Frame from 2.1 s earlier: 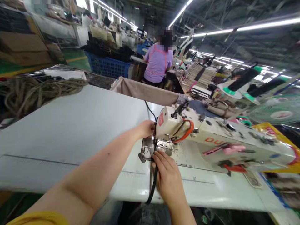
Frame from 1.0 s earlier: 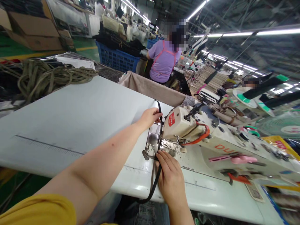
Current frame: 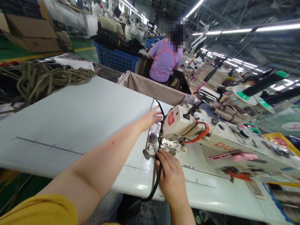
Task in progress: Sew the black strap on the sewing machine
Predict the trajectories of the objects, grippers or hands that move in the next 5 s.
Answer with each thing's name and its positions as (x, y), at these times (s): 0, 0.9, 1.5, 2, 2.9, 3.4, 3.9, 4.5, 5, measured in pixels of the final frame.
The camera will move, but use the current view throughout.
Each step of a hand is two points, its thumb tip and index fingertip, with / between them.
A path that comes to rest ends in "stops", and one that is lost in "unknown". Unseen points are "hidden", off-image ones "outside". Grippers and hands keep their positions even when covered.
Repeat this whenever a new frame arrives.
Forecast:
black strap: (160, 141) (159, 139) (158, 134) (159, 133) (159, 136) (159, 136) (159, 134) stops
left hand: (163, 119)/(161, 105) (162, 115)/(158, 104) (152, 107)/(150, 93) (158, 122)/(164, 122) (157, 123)/(158, 123) (156, 115)/(155, 116) (149, 108)/(149, 109) (141, 101)/(140, 101) (133, 97)/(132, 97)

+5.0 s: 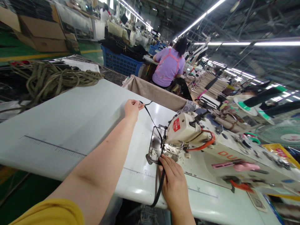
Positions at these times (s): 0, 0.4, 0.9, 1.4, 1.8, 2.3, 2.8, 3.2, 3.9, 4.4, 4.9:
left hand: (138, 101)/(137, 101) (134, 100)/(134, 100) (131, 103)/(131, 96) (158, 128)/(162, 127) (154, 117)/(152, 117) (148, 109)/(147, 110) (141, 103)/(140, 105) (133, 100)/(134, 101) (125, 101)/(125, 96) (160, 128)/(161, 124) (150, 110)/(148, 111)

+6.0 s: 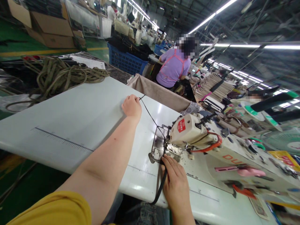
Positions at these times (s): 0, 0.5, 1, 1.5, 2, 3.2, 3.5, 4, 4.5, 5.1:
black strap: (164, 136) (167, 133) (163, 132) (162, 131) (162, 132) (162, 132) (165, 129) (163, 131) (162, 130) (162, 129)
left hand: (137, 98)/(137, 99) (163, 128)/(165, 125) (157, 115)/(156, 116) (152, 108)/(152, 110) (146, 102)/(146, 106) (122, 96)/(122, 92) (150, 107)/(153, 105) (156, 115)/(155, 116) (151, 107)/(150, 108) (142, 101)/(143, 102)

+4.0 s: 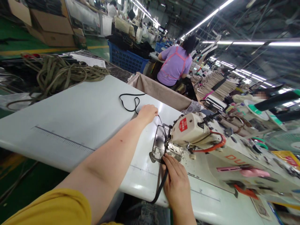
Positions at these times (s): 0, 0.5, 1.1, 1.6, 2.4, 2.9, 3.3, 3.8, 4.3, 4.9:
black strap: (164, 130) (163, 129) (162, 128) (162, 127) (164, 127) (167, 126) (166, 125) (161, 128) (161, 125) (162, 123)
left hand: (157, 114)/(156, 115) (152, 106)/(151, 107) (143, 99)/(143, 101) (135, 94)/(136, 96) (125, 96)/(125, 93) (158, 117)/(158, 113) (153, 113)/(153, 114) (145, 101)/(145, 102) (139, 98)/(141, 98) (134, 95)/(135, 96)

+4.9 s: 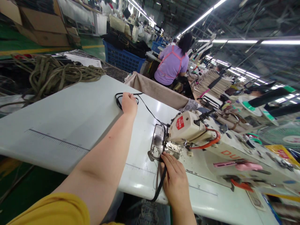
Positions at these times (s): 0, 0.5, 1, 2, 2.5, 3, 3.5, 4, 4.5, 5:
black strap: (160, 122) (162, 120) (164, 120) (167, 122) (165, 121) (166, 121) (165, 120) (164, 118) (164, 118) (165, 121)
right hand: (162, 164)/(160, 155) (163, 164)/(160, 155) (162, 164)/(160, 155) (155, 201)/(164, 179) (149, 217)/(155, 196) (163, 213)/(159, 219) (150, 210)/(151, 201) (166, 215)/(163, 214) outside (160, 188)/(159, 184)

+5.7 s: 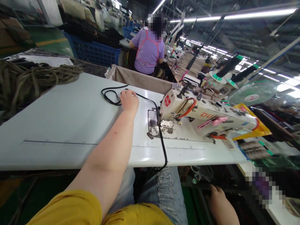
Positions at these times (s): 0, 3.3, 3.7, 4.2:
black strap: (154, 103) (149, 97) stops
left hand: (132, 97)/(135, 95) (161, 110)/(156, 110) (160, 114)/(156, 110) (154, 117)/(158, 116)
right hand: (209, 187)/(206, 185) (159, 142)/(159, 140) (162, 141)/(161, 142) (161, 141)/(159, 138)

